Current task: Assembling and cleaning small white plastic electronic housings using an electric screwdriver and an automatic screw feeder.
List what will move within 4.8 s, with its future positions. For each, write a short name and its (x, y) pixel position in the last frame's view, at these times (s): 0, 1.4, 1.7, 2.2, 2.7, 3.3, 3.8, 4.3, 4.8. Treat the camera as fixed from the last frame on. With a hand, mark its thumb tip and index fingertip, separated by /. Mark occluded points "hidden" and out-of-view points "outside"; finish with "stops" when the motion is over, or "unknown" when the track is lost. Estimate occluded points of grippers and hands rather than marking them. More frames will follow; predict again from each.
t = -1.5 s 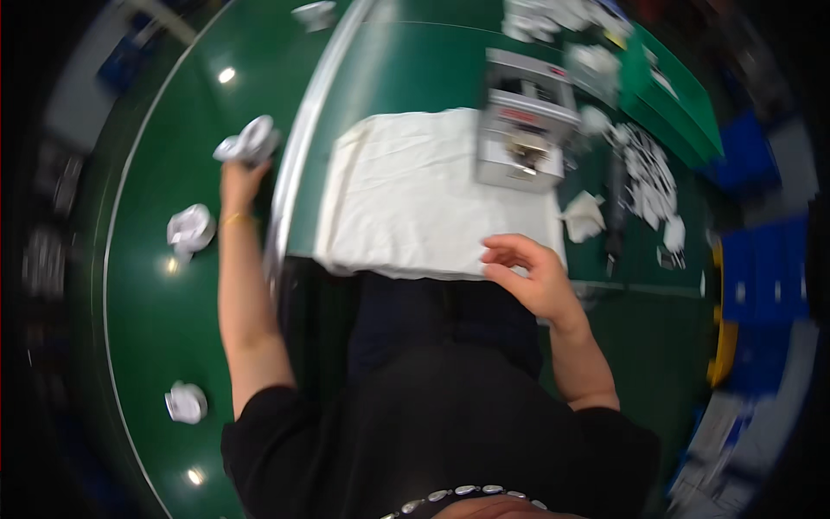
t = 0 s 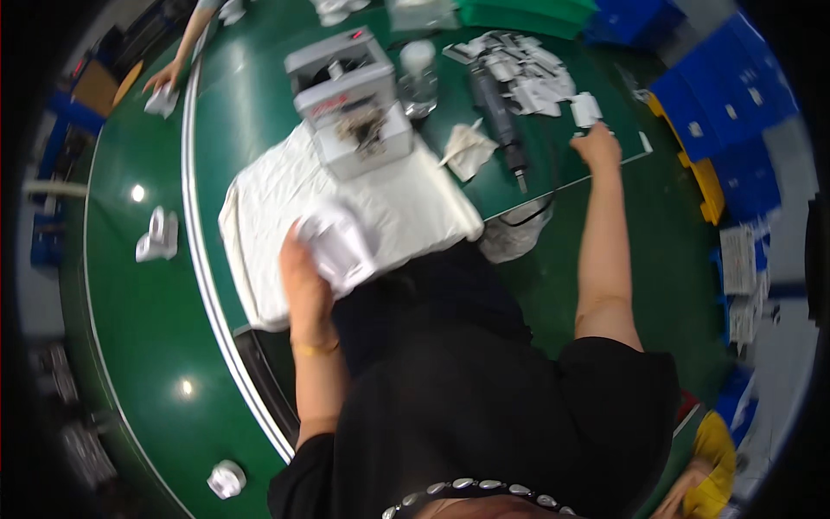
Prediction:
white toilet-shaped plastic housing: (335, 247) (356, 246) (366, 243) (374, 243) (388, 242) (387, 243) (384, 243) (380, 244) (376, 244)
black electric screwdriver: (498, 119) (498, 119) (498, 119) (504, 106) (373, 66) (361, 82) (372, 161) (360, 168) (338, 184)
white plastic battery cover: hidden (395, 255) (400, 246) (408, 245) (421, 256) stops
left hand: (292, 243)/(303, 221) (390, 251)/(371, 206) (426, 280)/(346, 194) (435, 280)/(364, 204) (430, 276)/(412, 227) (430, 276)/(421, 230) unknown
right hand: (577, 141)/(593, 133) (393, 243)/(385, 180) (408, 226)/(403, 167) (494, 102)/(505, 102) (362, 49)/(382, 24) (339, 65)/(355, 20) (387, 160)/(391, 87) (392, 164)/(393, 88) (378, 182)/(380, 119)

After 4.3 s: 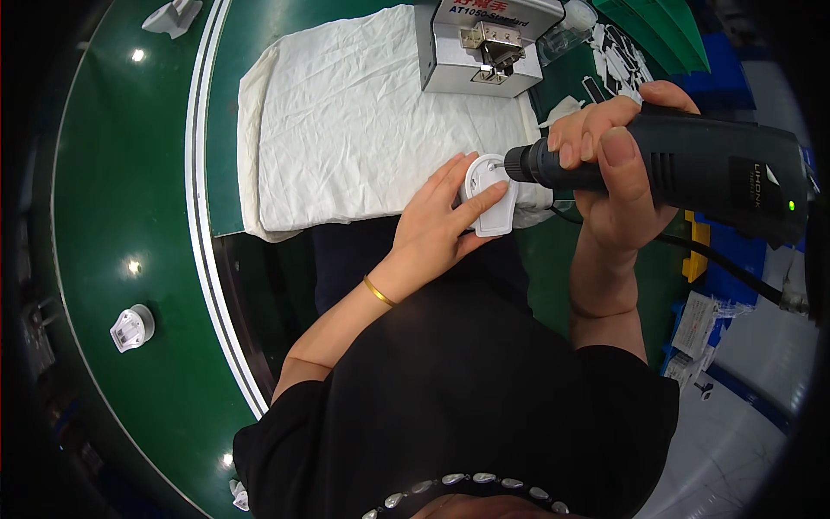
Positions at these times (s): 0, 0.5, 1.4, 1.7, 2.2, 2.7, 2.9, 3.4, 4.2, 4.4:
white toilet-shaped plastic housing: (490, 195) (486, 194) (486, 185) (250, 105) (122, 118) stops
white toilet-shaped plastic housing: (131, 327) (131, 327) (131, 327) (131, 327) (131, 327) (117, 278) (121, 296) (459, 261) (454, 160) (453, 161)
black electric screwdriver: (661, 158) (636, 162) (621, 100) (607, 102) (645, 126) (635, 111) (632, 103) (612, 110) stops
left hand: (482, 235)/(505, 187) (486, 236)/(506, 188) (465, 227)/(493, 213) (271, 135)/(238, 107) (153, 186)/(123, 187) (126, 291)/(104, 265) (121, 279)/(101, 263) (211, 196)/(195, 154) (445, 136)/(450, 119) (450, 137)/(451, 119)
right hand: (612, 141)/(643, 65) (584, 147)/(621, 84) (600, 83)/(604, 85) (591, 85)/(594, 83) (630, 110)/(646, 103) (594, 102)/(605, 74) (587, 89)/(597, 64) (588, 86)/(594, 74) (504, 174)/(506, 132) (490, 180)/(489, 144)

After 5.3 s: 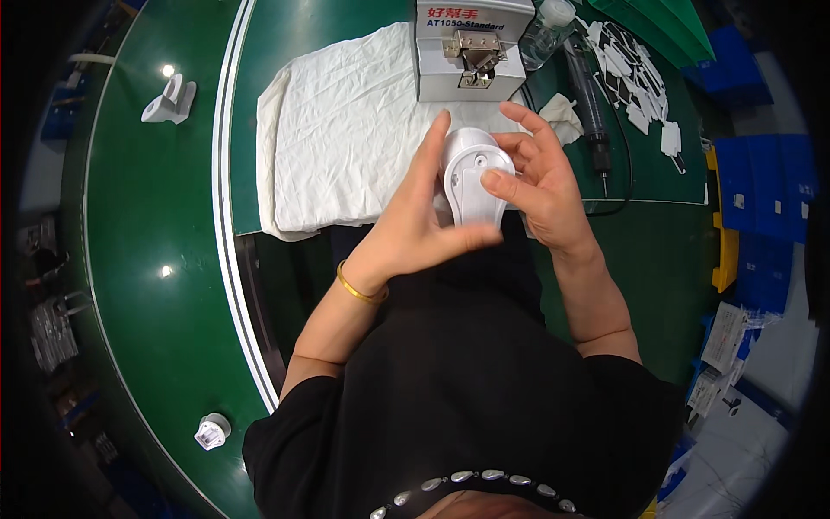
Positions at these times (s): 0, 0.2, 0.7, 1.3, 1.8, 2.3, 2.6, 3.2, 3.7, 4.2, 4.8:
white toilet-shaped plastic housing: (476, 178) (476, 182) (468, 183) (477, 194) (482, 194) (481, 193) (483, 193) (480, 192) (474, 191) stops
black electric screwdriver: (587, 104) (587, 104) (622, 87) (509, 3) (595, 54) (588, 113) (570, 102) (607, 82) (593, 94) stops
small white wiping cloth: (560, 118) (560, 118) (560, 118) (560, 118) (560, 118) (560, 118) (560, 118) (560, 118) (549, 122) (465, 154) (520, 197)
white plastic battery cover: (479, 197) (477, 194) (470, 193) (482, 213) (486, 215) (485, 215) (487, 215) (484, 213) (481, 201) (484, 203) (478, 198)
left hand: (488, 212)/(451, 121) (498, 247)/(460, 125) (490, 238)/(452, 137) (482, 234)/(494, 186) (482, 235)/(496, 186) (483, 234)/(496, 185) (484, 232)/(496, 184) (484, 230)/(495, 184) (492, 230)/(437, 142) stops
right hand: (487, 177)/(495, 111) (546, 124)/(550, 91) (615, 69)/(604, 66) outside (564, 40)/outside (528, 115)/(556, 47) (495, 123)/(525, 60) (590, 60)/(598, 62) (560, 96)/(577, 85) (482, 160)/(476, 150) (516, 201)/(508, 188)

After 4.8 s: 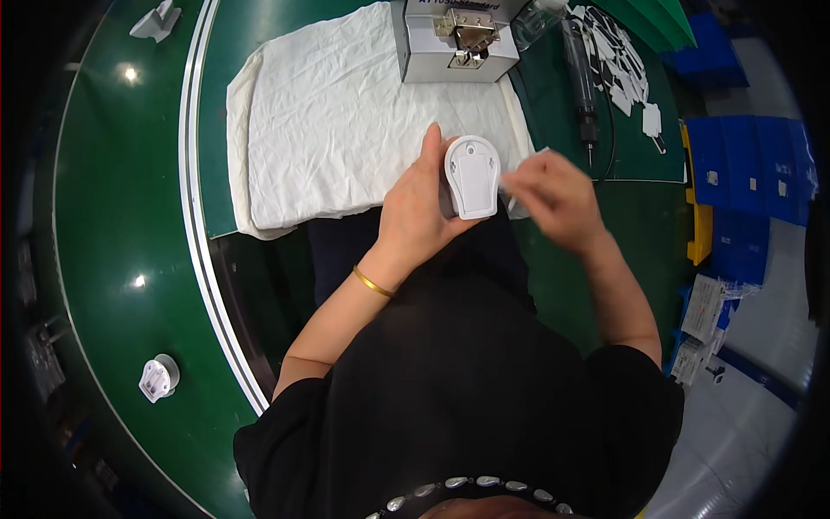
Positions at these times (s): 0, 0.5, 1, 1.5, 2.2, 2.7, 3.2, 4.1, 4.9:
white toilet-shaped plastic housing: (471, 176) (475, 174) (469, 175) (442, 150) (61, 240) (114, 120) stops
white toilet-shaped plastic housing: (158, 378) (158, 378) (158, 378) (158, 378) (158, 378) (138, 328) (130, 312) (433, 148) (456, 163)
small white wiping cloth: (521, 182) (505, 180) (492, 178) (567, 103) stops
white plastic battery cover: (475, 183) (479, 182) (472, 178) (410, 130) hidden hidden hidden hidden hidden
white plastic battery cover: hidden hidden hidden hidden hidden hidden hidden (462, 153) (456, 192)
left hand: (483, 212)/(436, 121) (484, 210)/(432, 122) (477, 215)/(435, 123) (448, 168)/(387, 108) (155, 158)/(142, 170) (157, 329)/(124, 297) (149, 308)/(124, 299) (363, 103)/(409, 78) (459, 167)/(428, 106)
right hand: (513, 186)/(505, 173) (496, 231)/(486, 225) (481, 201)/(477, 195) (497, 162)/(512, 116) (433, 189)/(419, 144) (428, 192)/(417, 167) (597, 103)/(595, 97) (476, 150)/(472, 110) (467, 164)/(473, 88)

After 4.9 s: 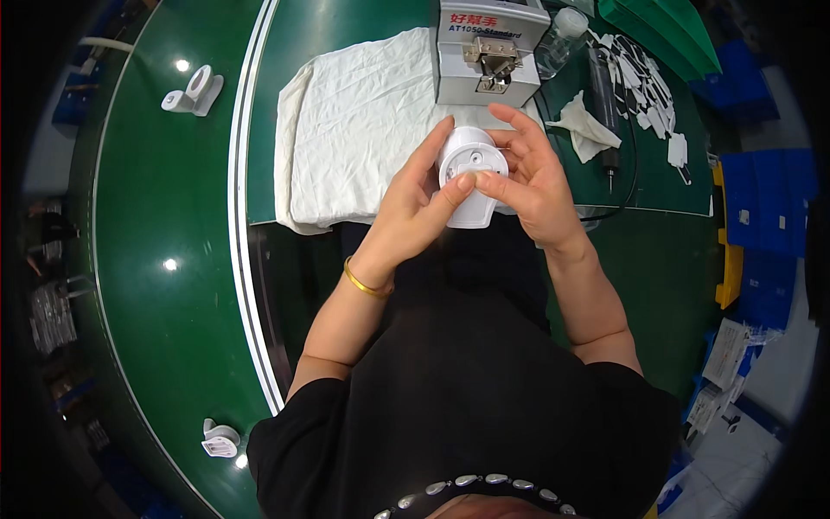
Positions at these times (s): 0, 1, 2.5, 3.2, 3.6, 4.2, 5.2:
white toilet-shaped plastic housing: (471, 176) (495, 193) stops
black electric screwdriver: (604, 110) (668, 79) (630, 99) (615, 95) (633, 111) (619, 120) (619, 120)
small white wiping cloth: (585, 127) (585, 127) (585, 127) (585, 127) (585, 127) (561, 125) (502, 222)
white plastic battery cover: (471, 204) (498, 206) (502, 212) (501, 212) (492, 212) (495, 199) (496, 195)
left hand: (473, 180)/(451, 126) (497, 236)/(497, 165) (494, 232)/(509, 180) (496, 232)/(508, 182) (493, 231)/(503, 182) (501, 232)/(455, 140) (497, 229)/(457, 138)
right hand: (480, 178)/(490, 111) (665, 52)/(659, 23) (536, 100)/(554, 73) (541, 100)/(560, 40) (618, 92)/(625, 93) (567, 144)/(565, 132) (527, 243)/(508, 230)

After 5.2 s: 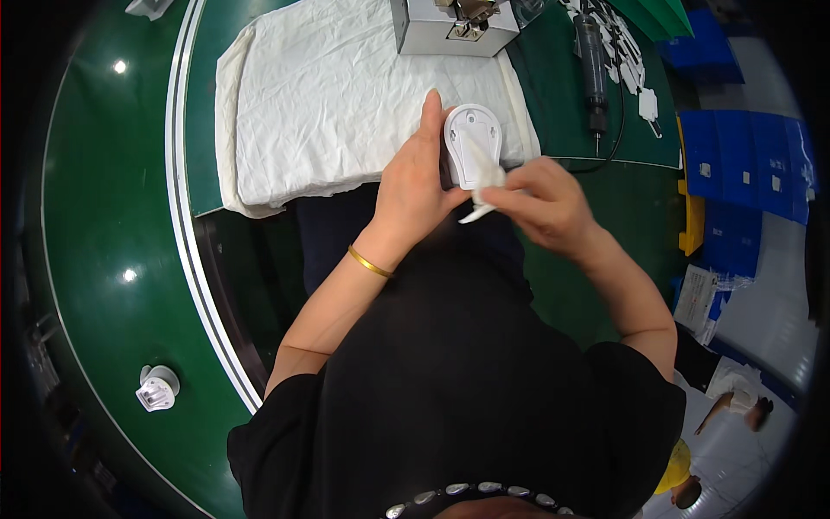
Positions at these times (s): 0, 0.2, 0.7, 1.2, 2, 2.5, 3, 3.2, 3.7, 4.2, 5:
white toilet-shaped plastic housing: (472, 147) (473, 146) (472, 146) (473, 147) (451, 124) (267, 81) (128, 111) stops
white toilet-shaped plastic housing: (157, 388) (157, 388) (157, 388) (157, 388) (157, 388) (157, 388) (157, 388) (111, 350) (112, 270) (477, 101) (437, 131)
small white wiping cloth: (484, 179) (481, 171) (523, 164) (468, 101) (546, 78) stops
white plastic battery cover: (473, 151) (473, 150) (475, 154) (475, 158) (418, 105) hidden hidden hidden hidden hidden hidden
white plastic battery cover: hidden hidden hidden hidden hidden hidden hidden hidden (640, 83) (617, 84) (460, 152)
left hand: (473, 187)/(429, 89) (468, 185)/(432, 92) (475, 184)/(431, 90) (476, 188)/(434, 95) (457, 145)/(384, 82) (259, 116)/(235, 84) (138, 195)/(99, 194) (140, 312)/(117, 284) (134, 271)/(113, 259) (304, 126)/(300, 94) (439, 122)/(429, 99)
right hand: (509, 200)/(490, 188) (503, 196)/(487, 185) (541, 173)/(527, 156) (489, 125)/(487, 112) (461, 181)/(477, 125) (425, 155)/(421, 92) (454, 143)/(445, 126) (463, 143)/(455, 129) (632, 74)/(632, 72) (613, 88)/(627, 86) (474, 134)/(468, 108)

